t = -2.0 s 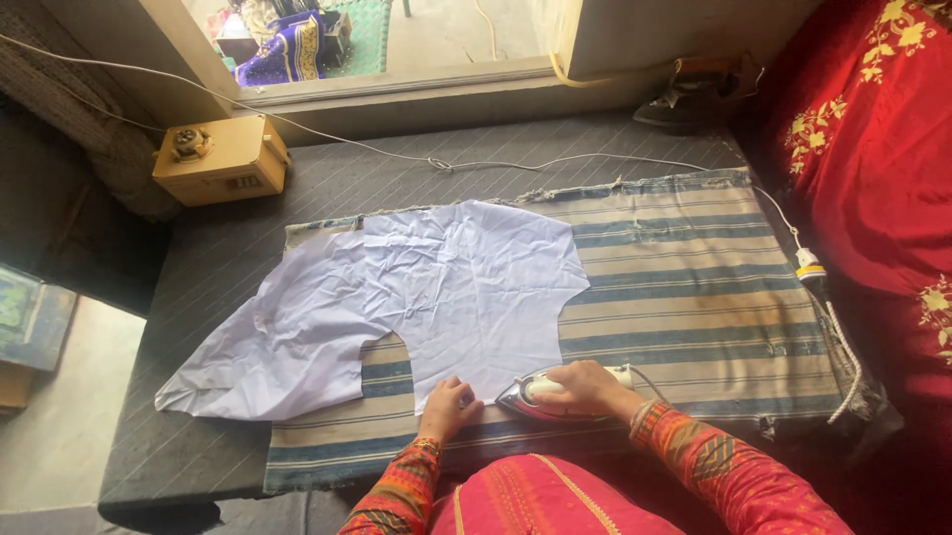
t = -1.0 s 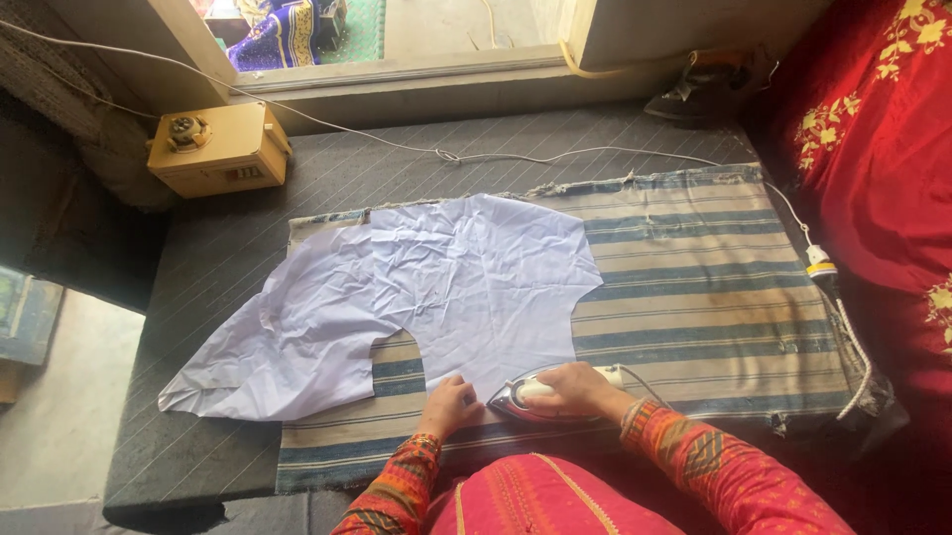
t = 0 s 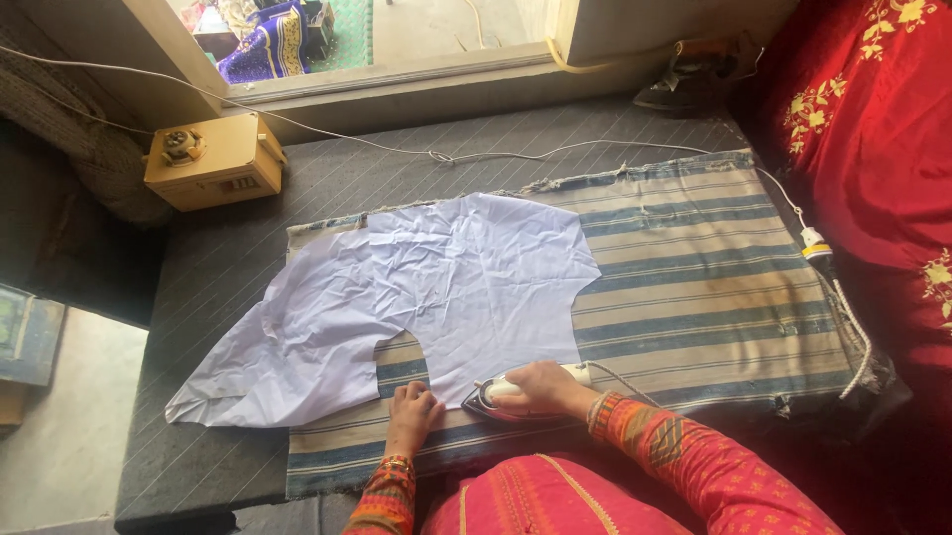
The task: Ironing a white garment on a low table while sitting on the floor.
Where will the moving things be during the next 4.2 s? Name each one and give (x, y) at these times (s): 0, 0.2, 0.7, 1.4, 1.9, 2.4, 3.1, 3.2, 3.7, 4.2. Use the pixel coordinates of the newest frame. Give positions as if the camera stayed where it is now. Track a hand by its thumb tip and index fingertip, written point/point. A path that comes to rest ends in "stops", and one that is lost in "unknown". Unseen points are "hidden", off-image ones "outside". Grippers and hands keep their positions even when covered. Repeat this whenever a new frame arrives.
white electric iron: (527, 392) (522, 392) (491, 397) (516, 402) (511, 402) (483, 401) (603, 362) (639, 345) (676, 333) (676, 333)
left hand: (443, 407)/(433, 405) (441, 405)/(430, 404) (413, 398)/(407, 387) (441, 417)/(434, 410) (436, 412)/(428, 413) (392, 378)/(387, 368) (486, 424)/(475, 390) (483, 419)/(478, 390) (495, 401)/(498, 388) (510, 393)/(502, 378)
right hand: (496, 402)/(519, 391) (492, 402)/(514, 391) (455, 406)/(479, 394) (483, 413)/(504, 401) (476, 412)/(497, 400) (443, 409)/(469, 397) (581, 352)/(588, 348) (616, 324)/(621, 329) (568, 387)/(569, 385) (562, 365)/(566, 359)

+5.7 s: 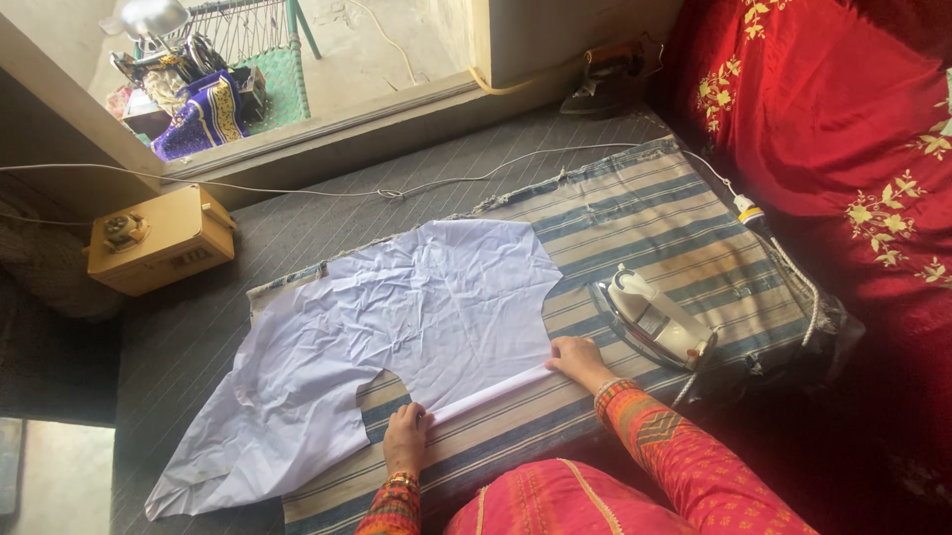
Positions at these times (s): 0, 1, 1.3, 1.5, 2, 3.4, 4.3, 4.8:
white electric iron: (654, 320) (654, 320) (654, 320) (654, 320) (660, 324) (641, 346) (622, 361) (614, 369)
white cut fabric piece: (466, 315) (463, 310) (466, 313) (471, 312) (473, 316) (473, 316) (473, 316) (487, 317)
left hand: (432, 414)/(423, 414) (521, 424)/(502, 379) (543, 419)/(511, 378) (560, 415)/(527, 377) (565, 418)/(536, 381) (573, 414)/(547, 380) (557, 421)/(529, 389) (515, 410)/(502, 408)
right hand: (545, 365)/(557, 359) (546, 364)/(560, 360) (550, 370)/(564, 364) (558, 372)/(570, 366) (633, 294)/(651, 281) (619, 333)/(626, 337) (597, 367)/(610, 357) (589, 376)/(607, 365)

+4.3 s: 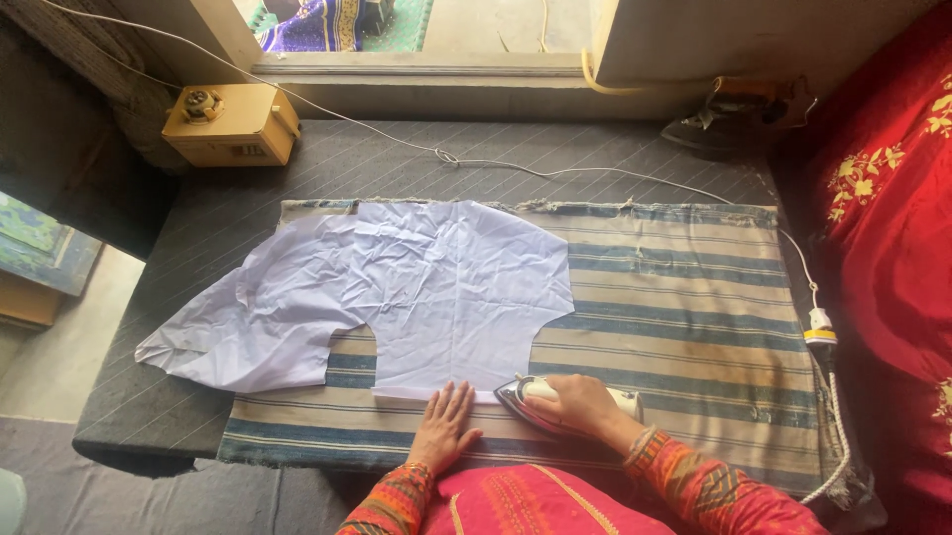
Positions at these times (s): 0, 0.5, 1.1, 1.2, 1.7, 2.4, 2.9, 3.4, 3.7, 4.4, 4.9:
white electric iron: (567, 406) (556, 409) (515, 405) (508, 404) (473, 405) (452, 400) (415, 399) (401, 402) (469, 404) (490, 407) (410, 405)
white cut fabric piece: (458, 297) (461, 304) (456, 300) (452, 300) (444, 303) (441, 301) (425, 302) stops
left hand: (480, 428)/(470, 386) (452, 398)/(442, 391) (430, 399)/(420, 394) (419, 397)/(410, 393) (399, 394)/(387, 389) (387, 393)/(381, 386) (352, 371)/(345, 356) (323, 387)/(324, 370) (397, 411)/(392, 378) (385, 390)/(357, 371) (345, 387)/(324, 366)
right hand: (527, 400)/(552, 397) (516, 405)/(545, 403) (476, 398)/(503, 394) (470, 398)/(496, 393) (432, 403)/(464, 397) (411, 402)/(443, 396) (374, 398)/(408, 393) (359, 398)/(394, 393) (429, 398)/(453, 394) (458, 404)/(487, 398) (374, 398)/(407, 393)

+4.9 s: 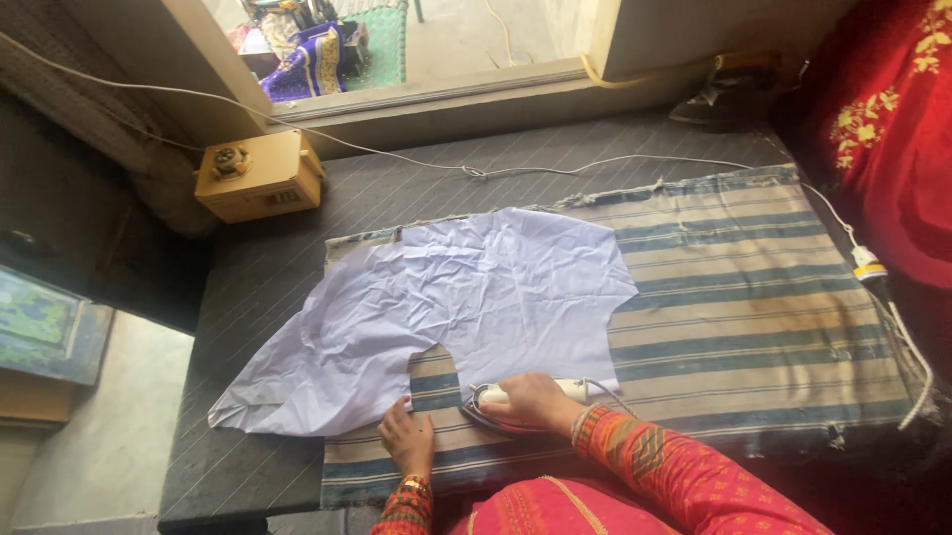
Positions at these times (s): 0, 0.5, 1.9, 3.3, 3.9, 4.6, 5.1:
white electric iron: (524, 406) (508, 413) (509, 396) (726, 363) stops
white cut fabric piece: (522, 302) (522, 302) (522, 302) (503, 291) (455, 204) (494, 259) (496, 291)
left hand: (429, 413)/(404, 397) (388, 422)/(377, 413) (420, 387)/(412, 380) (480, 337)/(475, 331) (369, 91)/(370, 89) (440, 352)/(449, 337) (441, 400)/(445, 371)
right hand: (483, 408)/(508, 398) (473, 417)/(491, 400) (476, 409)/(498, 389) (471, 254)/(467, 259) (563, 53)/(551, 63) (590, 314)/(587, 317) (626, 349)/(627, 344)

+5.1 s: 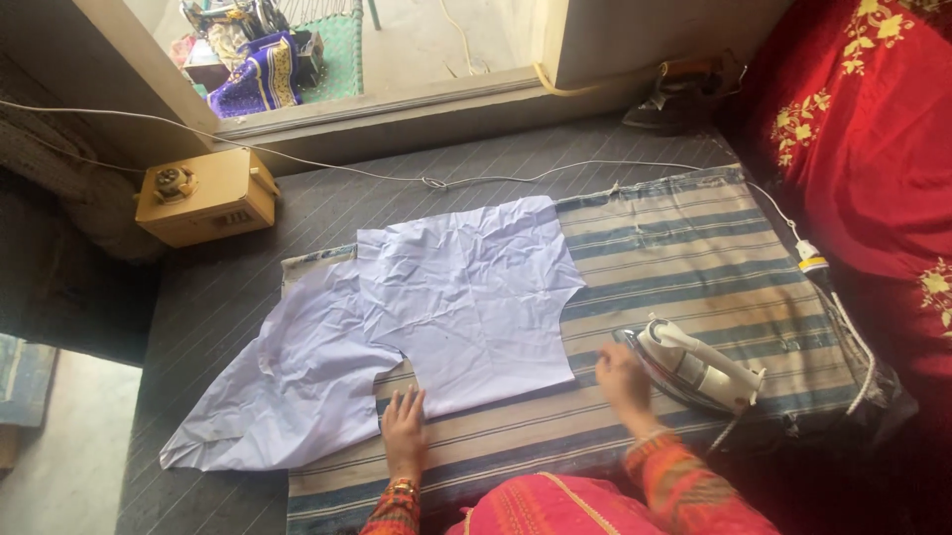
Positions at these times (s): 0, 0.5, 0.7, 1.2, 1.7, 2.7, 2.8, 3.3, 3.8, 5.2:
white electric iron: (690, 367) (690, 367) (690, 367) (699, 366) (592, 389) (466, 416) (469, 413) (587, 381) (573, 376) (453, 387)
left hand: (422, 420)/(425, 390) (550, 427)/(533, 384) (553, 429)/(533, 386) (561, 434)/(543, 391) (529, 439)/(508, 406) (398, 424)/(384, 410) (403, 407)/(392, 392) (485, 436)/(476, 396) (461, 413)/(443, 406) (410, 410)/(405, 403)
right hand: (604, 358)/(604, 354) (575, 391)/(572, 375) (579, 388)/(576, 379) (661, 341)/(680, 327) (563, 378)/(578, 376) (426, 427)/(457, 411) (431, 425)/(463, 408) (557, 358)/(585, 360) (553, 336)/(575, 350) (443, 367)/(461, 365)

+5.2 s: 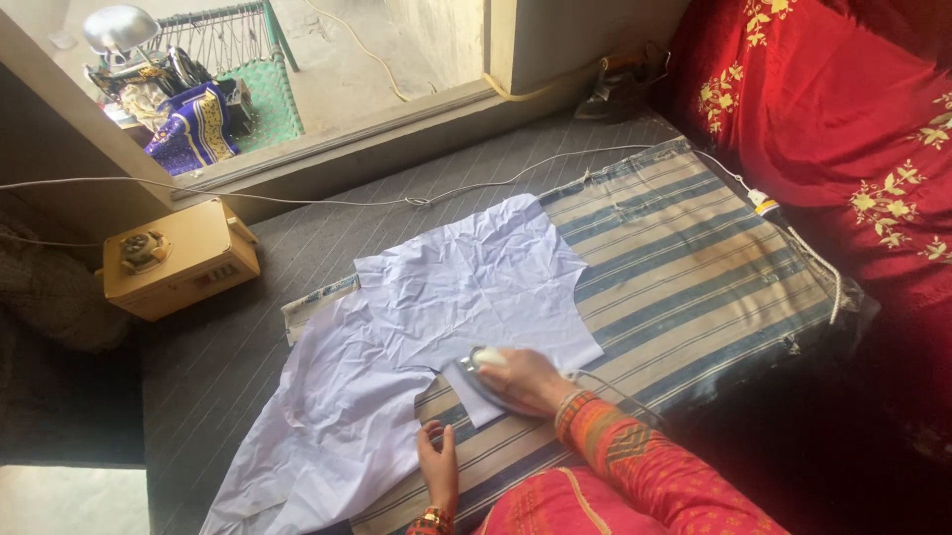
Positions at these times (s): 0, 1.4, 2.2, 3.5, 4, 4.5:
white electric iron: (510, 383) (733, 249) stops
white cut fabric piece: (479, 302) (503, 316) (486, 243) (560, 300) stops
left hand: (449, 427)/(440, 423) (542, 410)/(543, 409) (457, 373)/(447, 366) (514, 379)/(506, 389) (529, 406)/(526, 414) (542, 418)/(537, 423)
right hand: (483, 372)/(495, 367) (470, 238)/(467, 230) (506, 143)/(503, 147) (611, 256)/(612, 250) (623, 264)/(625, 258) (624, 253)/(626, 248)

